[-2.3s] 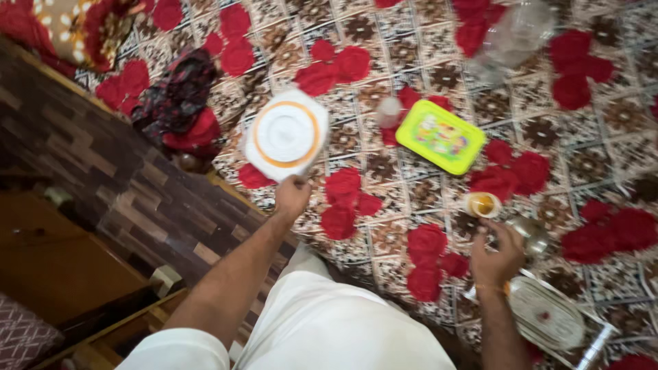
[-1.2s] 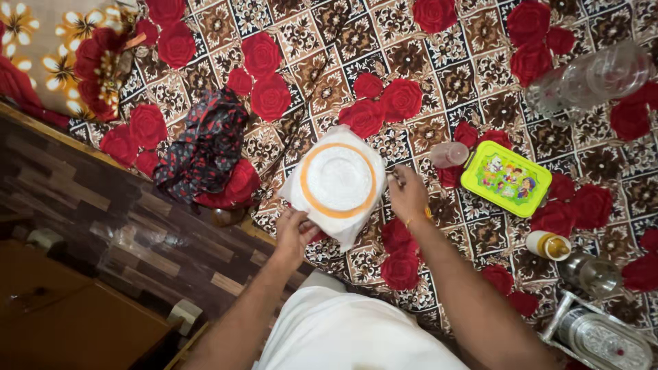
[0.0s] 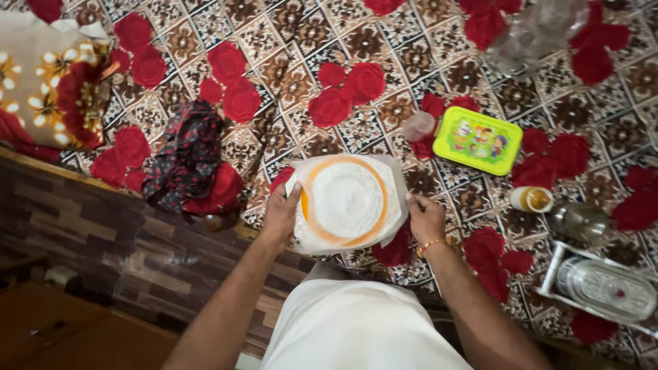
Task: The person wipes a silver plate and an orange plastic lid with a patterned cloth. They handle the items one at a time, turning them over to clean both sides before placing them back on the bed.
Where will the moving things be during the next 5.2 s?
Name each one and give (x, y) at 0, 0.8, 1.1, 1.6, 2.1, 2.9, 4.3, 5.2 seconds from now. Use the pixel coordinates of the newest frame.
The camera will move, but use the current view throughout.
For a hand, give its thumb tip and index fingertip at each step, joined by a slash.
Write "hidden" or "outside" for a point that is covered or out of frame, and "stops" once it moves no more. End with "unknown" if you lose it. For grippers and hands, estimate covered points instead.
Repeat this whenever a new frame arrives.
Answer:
silver serving container with orange compartments: (343, 202) (413, 243) (391, 236) (364, 213) (337, 200) (340, 198) (346, 193) (353, 185)
round embossed silver lid: (347, 199) (389, 218) (377, 216) (376, 210) (371, 208) (424, 227) (415, 231) (479, 272)
translucent plastic bag: (352, 203) (462, 221) (466, 231) (470, 243) (457, 241) (505, 227) (500, 224) (558, 327)
dark cloth with red and grey pattern: (185, 156) (185, 156) (185, 156) (185, 156) (185, 156) (185, 156) (185, 156) (210, 128)
left hand: (299, 184)/(307, 185) (340, 209)/(346, 200) (336, 204)/(338, 199) (346, 185)/(339, 188) (336, 181)/(335, 182) (322, 180)/(318, 173) (318, 177)/(313, 173) (223, 136)/(202, 122)
right hand: (408, 196)/(409, 197) (522, 242)/(517, 245) (524, 247)/(524, 246) (406, 221)/(412, 214) (373, 209)/(379, 205) (425, 229)/(437, 227) (431, 231)/(418, 219) (483, 279)/(485, 268)

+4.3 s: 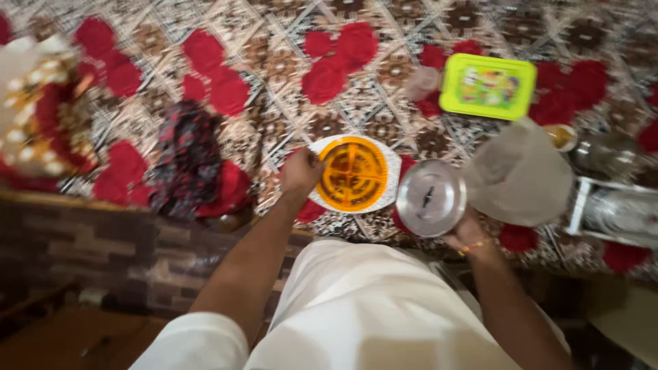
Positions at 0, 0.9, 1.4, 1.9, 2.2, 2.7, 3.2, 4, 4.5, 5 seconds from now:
round embossed silver lid: (431, 198) (503, 228) (579, 231) (540, 233) (544, 239) (559, 245) (576, 219) (485, 198) (504, 184) (508, 182)
translucent plastic bag: (519, 175) (594, 267) (556, 242) (555, 250) (562, 249) (564, 243) (538, 219) (570, 212) stops
dark cloth with red and grey pattern: (186, 159) (198, 133) (297, 87) (506, 178) (560, 192) (584, 188) stops
ornate silver tray with oval box and handles: (620, 214) (620, 214) (620, 214) (620, 214) (620, 214) (620, 214) (620, 214) (646, 210) (641, 214) (634, 215)
left hand: (320, 162)/(314, 159) (213, 138)/(189, 129) (269, 98)/(248, 76) (459, 176)/(440, 160) (499, 193)/(530, 165) (523, 210)/(516, 195) (475, 175)/(464, 164) (486, 189)/(474, 181) (503, 177)/(490, 171) (507, 173)/(494, 168)
right hand: (448, 196)/(431, 185) (509, 233)/(509, 222) (581, 240)/(592, 232) (538, 240)/(549, 237) (540, 251)/(555, 244) (566, 259)/(573, 246) (586, 222)/(582, 212) (573, 205)/(595, 196) (581, 221)/(594, 211) (575, 227)/(587, 215)

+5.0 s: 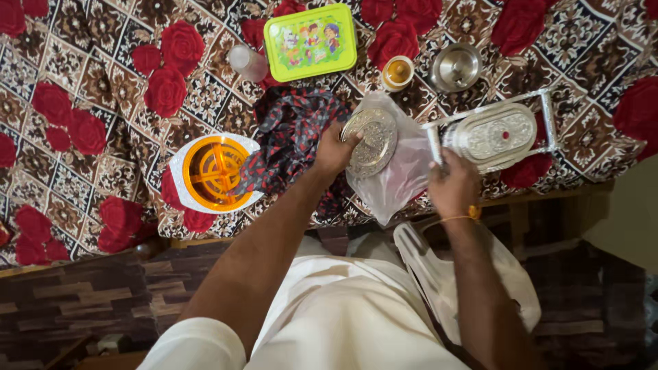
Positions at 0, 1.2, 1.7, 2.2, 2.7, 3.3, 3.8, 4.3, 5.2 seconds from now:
round embossed silver lid: (369, 142) (278, 148) (208, 170) (191, 183) (170, 282) outside outside outside outside
dark cloth with red and grey pattern: (291, 144) (291, 144) (298, 163) (140, 280) outside outside outside outside outside
ornate silver tray with oval box and handles: (493, 136) (483, 147) (483, 147) (483, 147) (483, 147) hidden hidden hidden hidden
left hand: (361, 134)/(354, 133) (253, 154)/(255, 144) (175, 176)/(182, 161) (157, 176)/(164, 154) (97, 232)/(140, 224) outside outside outside outside
right hand: (433, 166)/(442, 151) (334, 190)/(336, 175) (323, 181)/(327, 176) (256, 207)/(256, 188) (151, 311)/(112, 276) (25, 364)/outside outside outside outside

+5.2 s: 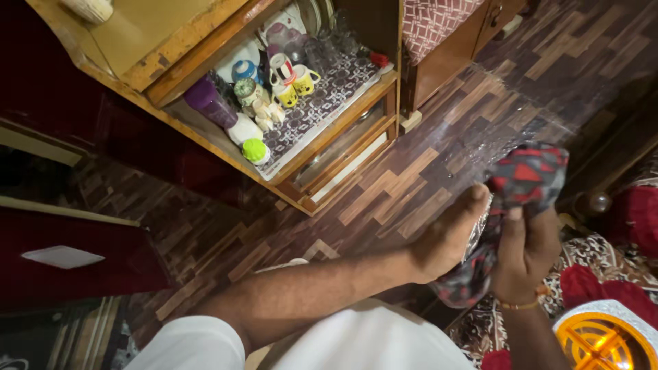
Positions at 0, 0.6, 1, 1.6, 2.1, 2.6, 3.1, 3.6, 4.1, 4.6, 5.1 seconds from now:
round embossed silver lid: (478, 223) (491, 204) (500, 191) (490, 211) (529, 212) (523, 204) (481, 229) (484, 216) (514, 184) (485, 211) (493, 214)
dark cloth with red and grey pattern: (511, 206) (497, 204) (518, 211) (536, 204) (516, 253) (492, 282) (522, 250) (523, 251) (482, 261) (518, 246) (508, 268)
left hand: (480, 188)/(499, 202) (483, 178)/(512, 188) (511, 205)/(520, 188) (505, 199)/(504, 215) (523, 255)/(538, 212) (499, 245)/(518, 199) (505, 204)/(499, 201) (490, 195)/(486, 194) (471, 160)/(467, 178) (500, 196)/(474, 203) (487, 182)/(496, 187)
right hand: (516, 209)/(512, 185) (478, 223)/(484, 198) (538, 191)/(534, 173) (522, 221)/(524, 194) (563, 207)/(558, 185) (560, 208)/(548, 194) (559, 208)/(559, 198) (547, 212)/(545, 200) (573, 228)/(567, 198) (563, 219)/(564, 216) (557, 220)/(551, 204)

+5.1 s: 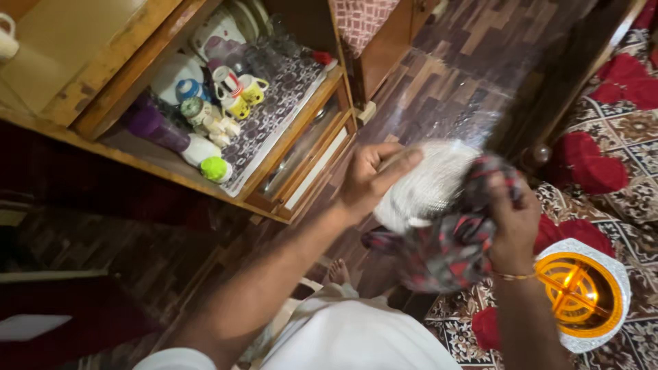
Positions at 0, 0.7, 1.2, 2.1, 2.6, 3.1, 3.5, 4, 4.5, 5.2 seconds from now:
round embossed silver lid: (429, 187) (451, 164) (445, 180) (499, 168) (557, 202) (553, 232) (599, 228) outside outside outside
dark cloth with red and grey pattern: (454, 234) (447, 231) (474, 226) (465, 246) (587, 254) (573, 281) (606, 269) outside outside outside
left hand: (417, 158)/(427, 161) (420, 144)/(427, 151) (431, 150)/(437, 150) (457, 143)/(472, 143) (525, 185)/(530, 204) (538, 207)/(569, 230) (559, 195)/(596, 223) (642, 182)/outside outside outside
right hand: (486, 181)/(481, 167) (519, 180)/(504, 162) (531, 166)/(513, 150) (549, 217)/(516, 189) (529, 265)/(558, 242) (629, 225)/outside (576, 269)/(608, 264) (569, 301)/(599, 280) outside outside

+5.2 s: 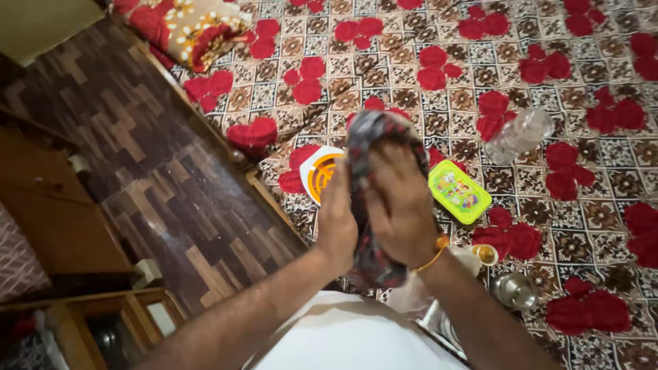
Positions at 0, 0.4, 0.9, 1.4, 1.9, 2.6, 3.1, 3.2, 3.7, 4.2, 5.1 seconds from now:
round embossed silver lid: (350, 155) (373, 146) (342, 137) (359, 151) (360, 148) (364, 170) (367, 181) (368, 182) (359, 179) (360, 169) (377, 168)
dark cloth with red and grey pattern: (378, 190) (380, 200) (357, 181) (356, 219) (321, 210) (341, 207) (338, 209) (341, 207) (350, 211) (347, 212) (325, 195)
left hand: (335, 173)/(354, 163) (349, 179)/(342, 147) (324, 140)/(353, 148) (325, 112)/(349, 122) (337, 129)/(370, 165) (338, 142)/(382, 187) (343, 147)/(384, 196) (343, 149)/(388, 196) (340, 159)/(379, 189) (338, 158)/(372, 181) (341, 159)/(370, 180)
right hand: (372, 185)/(371, 155) (385, 189)/(400, 162) (378, 139)/(390, 113) (401, 193)/(415, 189) (329, 210)/(351, 184) (340, 216)/(364, 194) (331, 218)/(347, 183) (337, 209)/(352, 178) (361, 192)/(383, 167) (356, 200)/(370, 189) (322, 197)/(335, 176)

